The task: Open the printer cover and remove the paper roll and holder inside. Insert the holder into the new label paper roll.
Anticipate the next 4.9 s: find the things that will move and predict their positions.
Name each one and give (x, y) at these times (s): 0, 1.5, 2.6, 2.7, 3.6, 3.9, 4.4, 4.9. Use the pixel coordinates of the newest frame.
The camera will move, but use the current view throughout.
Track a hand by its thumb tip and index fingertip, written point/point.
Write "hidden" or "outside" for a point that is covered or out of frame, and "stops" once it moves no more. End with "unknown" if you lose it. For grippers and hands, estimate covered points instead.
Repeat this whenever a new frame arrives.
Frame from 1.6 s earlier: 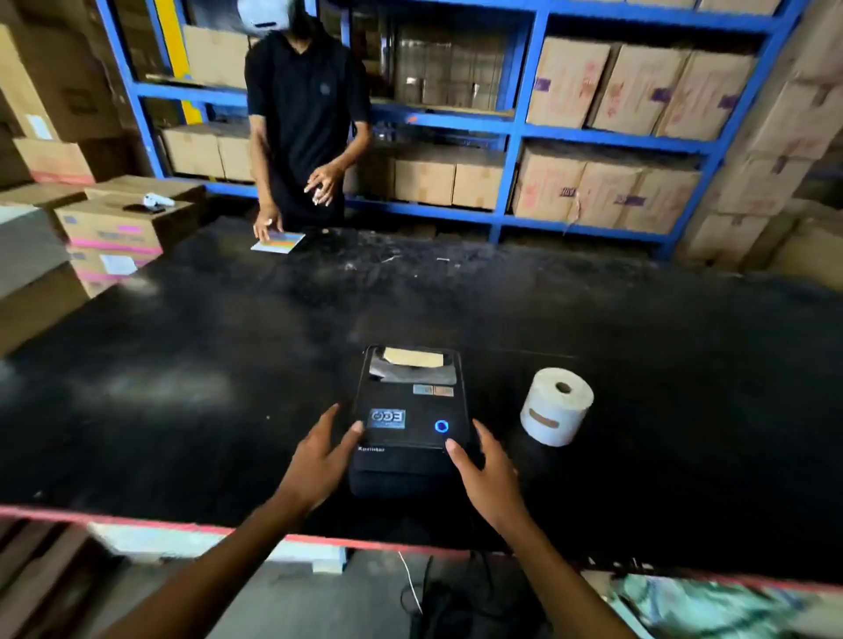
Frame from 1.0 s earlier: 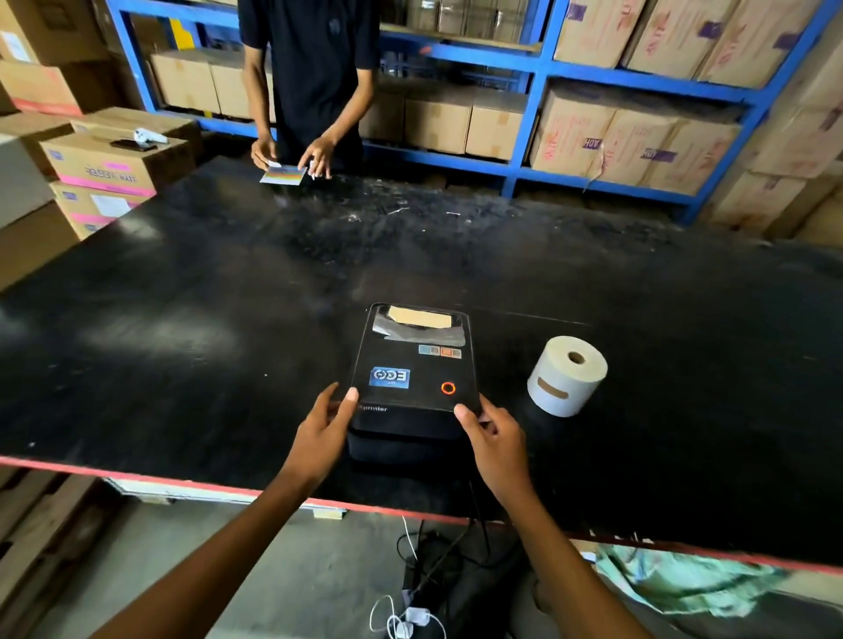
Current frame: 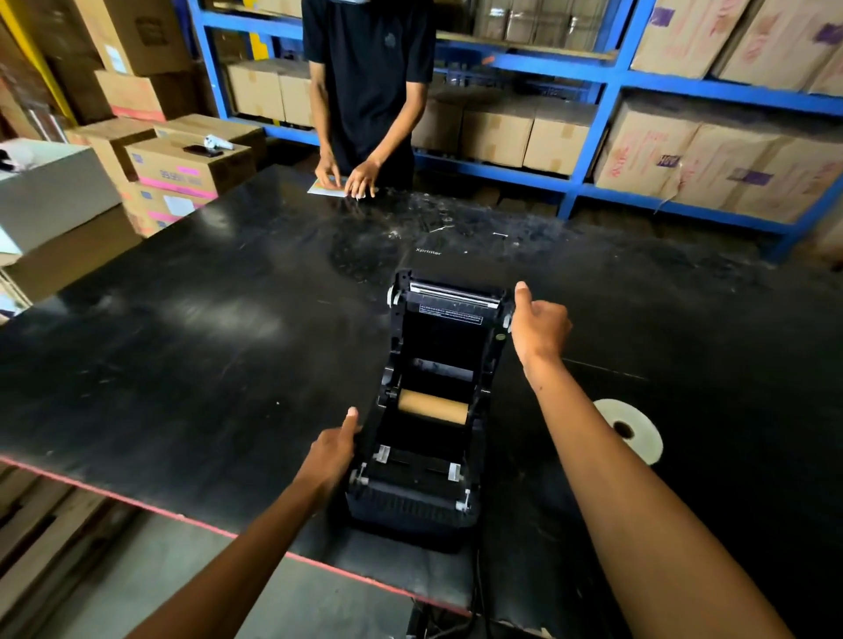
white label paper roll: (628, 433) (628, 433) (628, 433) (628, 433) (623, 422) (634, 425) (635, 408) (642, 438)
brown cardboard core: (433, 407) (679, 544) (602, 531) (603, 532) (610, 540) stops
black roll holder spindle: (433, 407) (682, 547) (619, 569) stops
black holder end disc: (395, 398) (570, 506) hidden hidden hidden hidden hidden hidden
brown tape strip: (590, 462) (590, 462) (590, 462) (590, 462) (618, 414) (632, 415) (645, 413) (706, 500)
left hand: (355, 409)/(373, 440) (566, 516)/(560, 494) (576, 529)/(577, 513) (578, 535)/(569, 516) (585, 399)/(595, 424) (612, 404)/(616, 420) (632, 388)/(609, 410) (623, 411)/(627, 427)
right hand: (522, 284)/(522, 325) (725, 570)/(723, 556) (669, 568)/(665, 575) (660, 564)/(659, 568) (648, 409)/(642, 419) (663, 414)/(645, 424) (649, 402)/(645, 388) (712, 477)/(715, 483)

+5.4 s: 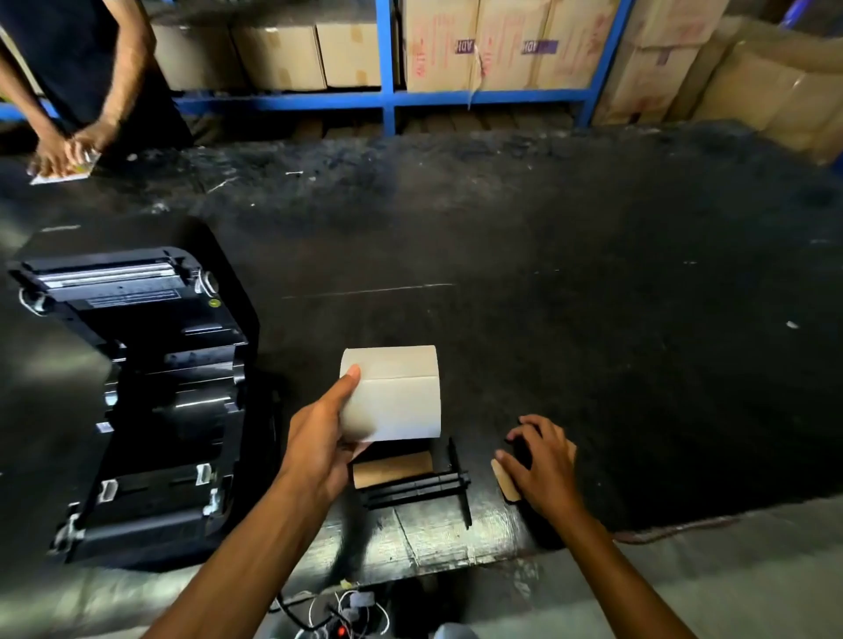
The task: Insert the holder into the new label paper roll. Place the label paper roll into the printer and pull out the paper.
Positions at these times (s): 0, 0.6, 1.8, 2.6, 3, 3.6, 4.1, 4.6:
white label paper roll: (390, 393) (344, 397) (345, 326) (415, 358) (420, 360) (376, 347) (233, 363) (96, 390)
black roll holder spindle: (416, 489) (448, 449) (347, 326) (410, 358) (416, 360) (372, 351) (237, 367) (103, 392)
black holder end disc: hidden hidden hidden (358, 436) (338, 396) (324, 350) (166, 381) hidden
left hand: (359, 373)/(368, 386) (305, 379)/(312, 384) (305, 308)/(319, 315) (344, 442)/(342, 407) (338, 415)/(331, 400) (318, 370)/(312, 327) (142, 344)/(200, 362) (61, 382)/(81, 401)
right hand: (496, 454)/(507, 445) (470, 426)/(486, 426) (379, 301)/(380, 277) (439, 329)/(426, 334) (450, 331)/(433, 335) (399, 312)/(388, 309) (261, 330)/(274, 296) (111, 367)/(151, 310)

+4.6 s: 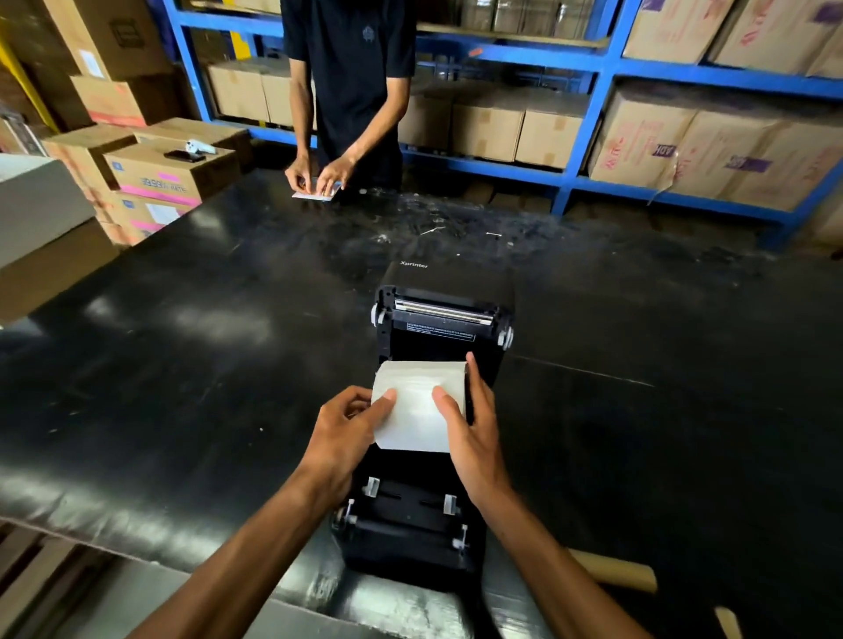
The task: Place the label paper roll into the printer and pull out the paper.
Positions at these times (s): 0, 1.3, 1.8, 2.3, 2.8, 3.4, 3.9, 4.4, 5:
white label paper roll: (419, 406) (427, 429) stops
black roll holder spindle: (419, 408) (427, 430) (426, 429) hidden hidden hidden hidden hidden hidden
left hand: (395, 390)/(392, 408) (404, 429)/(412, 421) (402, 421)/(385, 434) (397, 450)/(380, 449) (386, 471)/(378, 442) (373, 467)/(366, 459) (372, 469)/(363, 459) (379, 467)/(372, 458) (371, 468)/(366, 461)
right hand: (433, 390)/(466, 350) (441, 436)/(471, 395) (447, 436)/(466, 413) (450, 466)/(460, 487) (455, 479)/(458, 485) (450, 488)/(443, 491) (442, 481)/(443, 496) (442, 489)/(438, 499) (439, 488)/(439, 500)

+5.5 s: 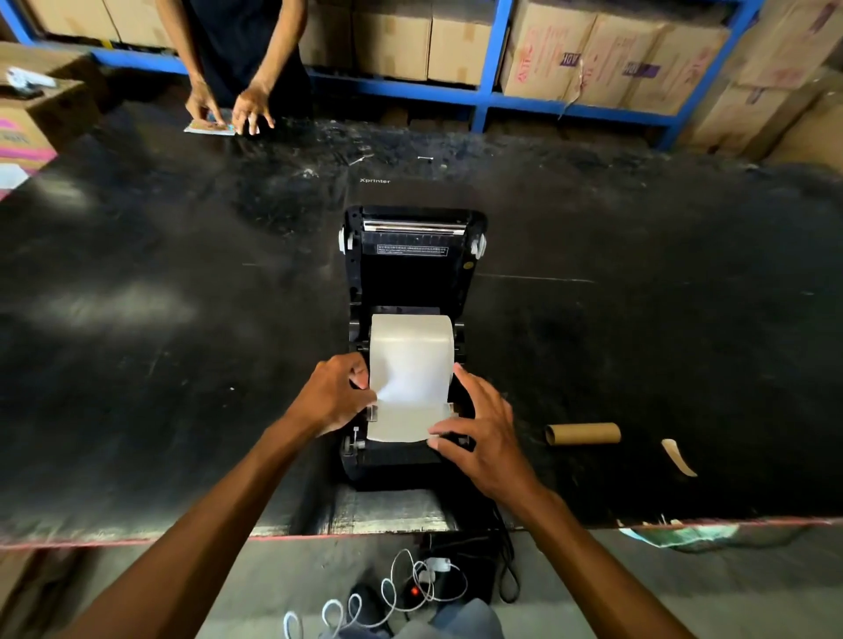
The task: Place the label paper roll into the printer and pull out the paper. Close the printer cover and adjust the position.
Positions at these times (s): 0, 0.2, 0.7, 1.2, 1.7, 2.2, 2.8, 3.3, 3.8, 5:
black label printer cover: (412, 245) (412, 245) (412, 245) (412, 245) (412, 245) (412, 245) (414, 244) (414, 356) (412, 363) (410, 367)
white label paper roll: (411, 354) (412, 355) (414, 356) (414, 360) (415, 372) (413, 362) (413, 362) hidden hidden hidden
left hand: (370, 395)/(365, 389) (374, 394)/(366, 390) (378, 446)/(381, 445) (377, 498)/(379, 500) (373, 538)/(372, 535) (323, 423)/(342, 453) (318, 415)/(348, 456) (308, 409)/(334, 430) (350, 418)/(329, 423) (350, 427)/(362, 460)
right hand: (431, 439)/(432, 434) (440, 419)/(440, 423) (444, 446)/(445, 451) (451, 498)/(449, 506) (457, 539)/(449, 542) (468, 354)/(454, 345) (453, 277)/(453, 251) (457, 449)/(463, 332) (476, 414)/(493, 386) (479, 420)/(480, 442)

